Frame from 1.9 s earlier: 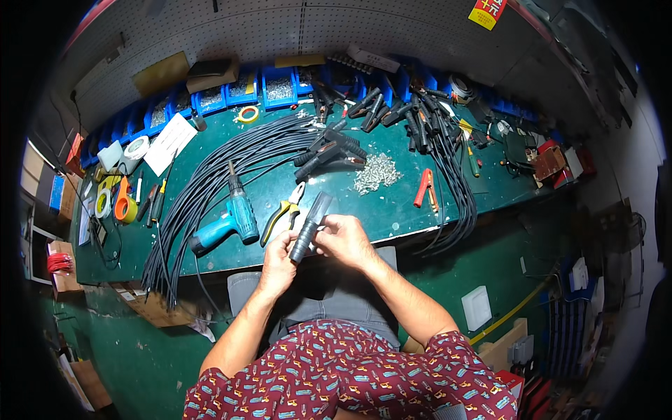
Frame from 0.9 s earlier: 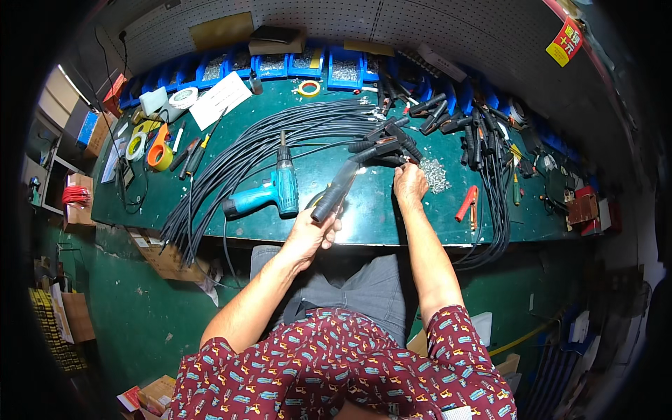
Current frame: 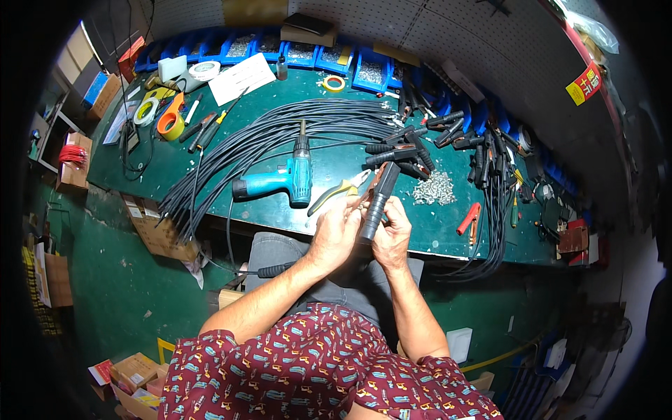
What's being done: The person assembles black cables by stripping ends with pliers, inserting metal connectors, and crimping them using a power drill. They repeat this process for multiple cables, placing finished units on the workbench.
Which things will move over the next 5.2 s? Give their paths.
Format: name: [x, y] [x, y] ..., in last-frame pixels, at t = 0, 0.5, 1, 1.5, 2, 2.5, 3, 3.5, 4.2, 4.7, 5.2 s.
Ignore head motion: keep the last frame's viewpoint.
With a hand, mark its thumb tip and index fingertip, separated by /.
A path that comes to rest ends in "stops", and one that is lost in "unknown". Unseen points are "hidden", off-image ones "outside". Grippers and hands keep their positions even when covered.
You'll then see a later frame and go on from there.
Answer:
teal power drill: [292, 176] [292, 176] [292, 176] [297, 173] [261, 206] [267, 205] [267, 203] [267, 205] [270, 217] [279, 183] [298, 188]
black and copper battery clamp: [379, 197] [387, 197] [391, 192] [409, 175] [417, 184] [410, 192] [410, 193] [399, 194] [386, 186] [435, 189] [471, 196]
black cable: [233, 262] [226, 268] [224, 267] [335, 261] [348, 266] [353, 272] [353, 272] [353, 276] [349, 278] [347, 266] [343, 256]
black ribbed handle sleeve: [273, 270] [273, 270] [273, 270] [273, 270] [273, 270] [273, 270] [273, 270] [273, 270] [273, 270] [273, 270] [300, 258]
left hand: [357, 213]/[358, 199] [362, 216]/[362, 198] [355, 221]/[355, 197] [276, 191]/[283, 161] [270, 231]/[275, 223] [276, 235]/[281, 227] [275, 235]/[277, 230] [273, 237]/[276, 234] [259, 228]/[281, 240] [283, 207]/[284, 188] [296, 265]/[301, 247]
right hand: [364, 213]/[366, 205] [371, 205]/[372, 196] [376, 203]/[369, 197] [398, 192]/[385, 179] [407, 206]/[393, 192] [401, 212]/[382, 199] [402, 214]/[383, 200] [395, 216]/[375, 205] [387, 212]/[367, 196] [427, 206]/[419, 189] [456, 209]/[456, 192]

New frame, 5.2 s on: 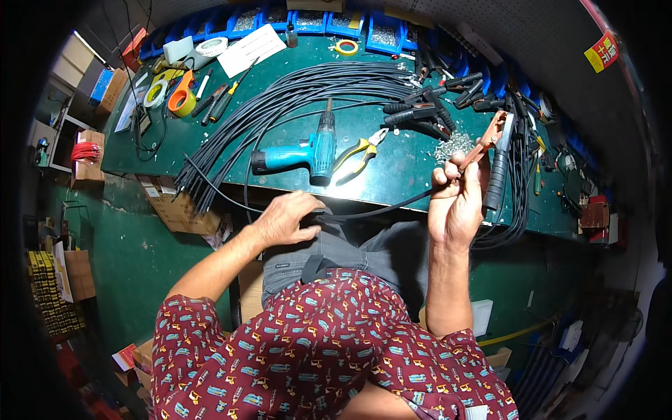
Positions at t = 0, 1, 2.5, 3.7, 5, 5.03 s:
yellow and black pliers: [360, 152] [360, 152] [380, 142] [371, 214] stops
black and copper battery clamp: [494, 150] [486, 167] [469, 190] [430, 187] [437, 188] [436, 187]
black cable: [362, 214] [270, 220] [385, 226] [391, 256] stops
black ribbed handle sleeve: [318, 218] [434, 184] [332, 229] hidden hidden hidden
left hand: [315, 229]/[320, 209] [413, 188]/[432, 215] [378, 162]/[369, 163] [342, 233]/[360, 230] [338, 236]/[355, 236] [337, 235]/[353, 235]
right hand: [478, 164]/[478, 147] [460, 178]/[459, 147] [491, 165]/[471, 168] [442, 149]/[423, 159] [449, 150]/[429, 159] [448, 150]/[428, 160]

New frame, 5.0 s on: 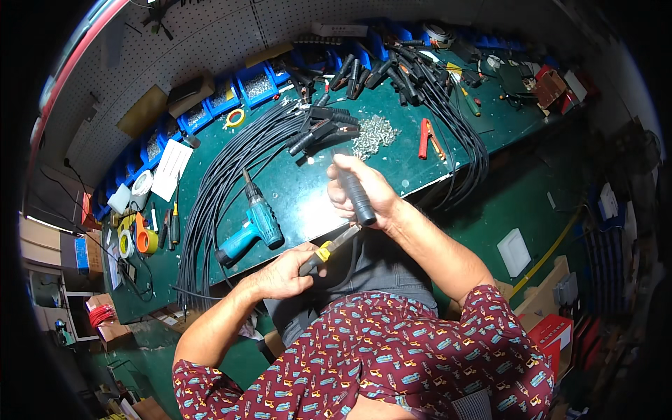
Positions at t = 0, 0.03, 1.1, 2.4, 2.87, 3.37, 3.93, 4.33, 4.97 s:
yellow and black pliers: [323, 252] [322, 252] [314, 236] [314, 242] [319, 231] [298, 192] stops
black and copper battery clamp: [354, 193] [353, 194] [346, 177] [343, 188] [371, 177] [400, 173] [392, 186] [397, 192] [382, 209]
black cable: [348, 275] [348, 275] [338, 271] [342, 276] [343, 258] [331, 256] [254, 293] [254, 294] [251, 300]
black ribbed handle sleeve: hidden hidden hidden hidden hidden [314, 273] [349, 229] [358, 222] [360, 219]
left hand: [307, 282]/[322, 272] [307, 281]/[320, 272] [311, 273]/[307, 242] [316, 276]/[313, 245] [317, 256]/[319, 243] [301, 281]/[299, 265] [356, 243]/[348, 234] [361, 237]/[358, 236] [355, 236]/[370, 240]
right hand: [341, 155]/[331, 175] [341, 156]/[331, 176] [344, 154]/[344, 159] [339, 164]/[342, 172] [366, 147]/[364, 160] [404, 131]/[392, 145] [399, 149]/[384, 164] [401, 146]/[390, 154] [388, 166]/[373, 182]

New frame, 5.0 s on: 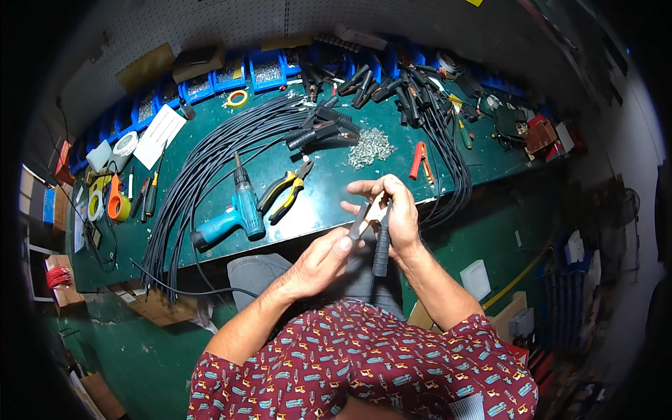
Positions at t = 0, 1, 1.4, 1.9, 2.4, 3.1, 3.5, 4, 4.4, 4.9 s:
black and copper battery clamp: [378, 218] [382, 274] [380, 276] [375, 301] [374, 295] [370, 305] [375, 301] [374, 303] [369, 277] [357, 260]
black cable: [231, 290] [249, 285] [257, 285] [258, 291] [251, 284] [258, 299] [246, 305] [241, 304] [250, 307] [250, 303]
black ribbed handle sleeve: [357, 224] [357, 278] [354, 280] [355, 296] [348, 301] [350, 299] [355, 298] [362, 298] [358, 274] [343, 264]
left hand: [350, 239]/[360, 246] [353, 286]/[349, 282] [354, 293]/[351, 278] [348, 311]/[332, 304] [340, 312]/[337, 321] [351, 314]/[334, 304] [352, 314]/[332, 307] [362, 309]/[358, 306] [353, 288]/[344, 283] [351, 285]/[340, 257]
right hand: [391, 179]/[375, 191] [378, 214]/[369, 255] [377, 218]/[376, 252] [372, 247]/[355, 282] [367, 245]/[360, 287] [368, 254]/[354, 289] [372, 252]/[360, 283] [366, 255]/[353, 289] [387, 234]/[370, 258] [376, 224]/[360, 241]

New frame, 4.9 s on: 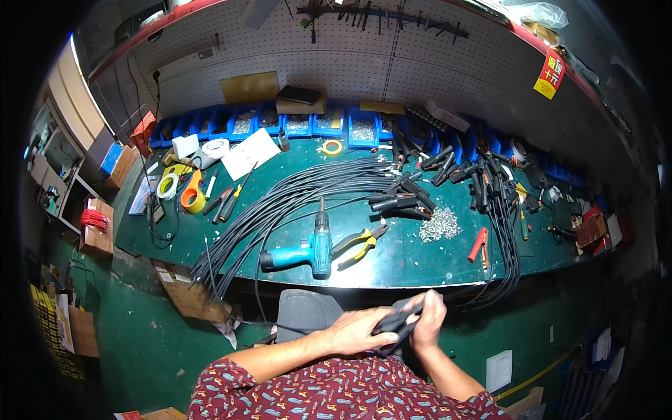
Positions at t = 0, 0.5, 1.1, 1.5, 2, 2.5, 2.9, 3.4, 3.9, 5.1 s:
black and copper battery clamp: [405, 320] [404, 288] [417, 277] [416, 243] [573, 204] [534, 177] hidden hidden hidden hidden
black cable: [296, 330] [305, 320] [295, 320] [287, 319] [434, 295] [485, 316] hidden hidden hidden hidden
black ribbed handle sleeve: [392, 321] [392, 289] [397, 272] hidden hidden hidden hidden hidden hidden hidden
black and copper battery clamp: hidden hidden hidden hidden [404, 202] [404, 202] [404, 202] [396, 200] [392, 250] [391, 250]
left hand: [394, 340]/[390, 314] [397, 321]/[385, 288] [377, 266]/[379, 275] [390, 295]/[384, 302] [313, 316]/[296, 315] [456, 329]/[451, 320] [329, 254]/[329, 246] [294, 222]/[294, 218] [368, 249]/[368, 243] [368, 248]/[372, 260]
right hand: [432, 293]/[413, 305] [433, 257]/[410, 253] [441, 275]/[401, 254] [407, 275]/[402, 262] [567, 222]/[565, 218] [531, 197]/[539, 190] [490, 237]/[493, 227] [390, 197]/[386, 211] [377, 258]/[377, 256] [393, 256]/[385, 269]

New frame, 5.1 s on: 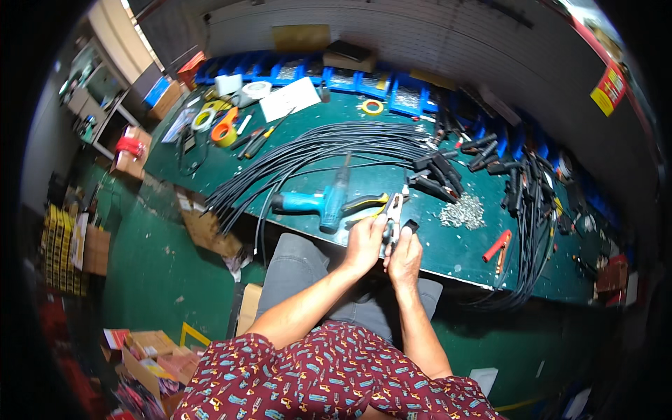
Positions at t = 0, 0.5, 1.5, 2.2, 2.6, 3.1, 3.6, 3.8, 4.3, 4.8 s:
black and copper battery clamp: [395, 217] [366, 210] [351, 194] [352, 280] [436, 244] [411, 235] [394, 229] [390, 230] [384, 229] [376, 230]
black ribbed handle sleeve: [408, 229] [398, 207] [422, 217] stops
black cable: [289, 173] [289, 173] [299, 251] [319, 268] [355, 256] [368, 259] [356, 251] [356, 253] hidden hidden
left hand: [381, 214]/[383, 228] [374, 212]/[376, 225] [291, 254]/[287, 250] [358, 199]/[370, 204] [362, 253]/[366, 259] [374, 260]/[374, 265] [374, 251]/[378, 252] [374, 252]/[378, 254] [376, 249]/[380, 245] [380, 248]/[380, 241]
right hand: [404, 229]/[393, 240] [407, 218]/[405, 215] [362, 193]/[351, 189] [362, 260]/[355, 253] [449, 231]/[430, 218] [429, 224]/[415, 215] [413, 223]/[402, 213] [409, 224]/[399, 215] stops

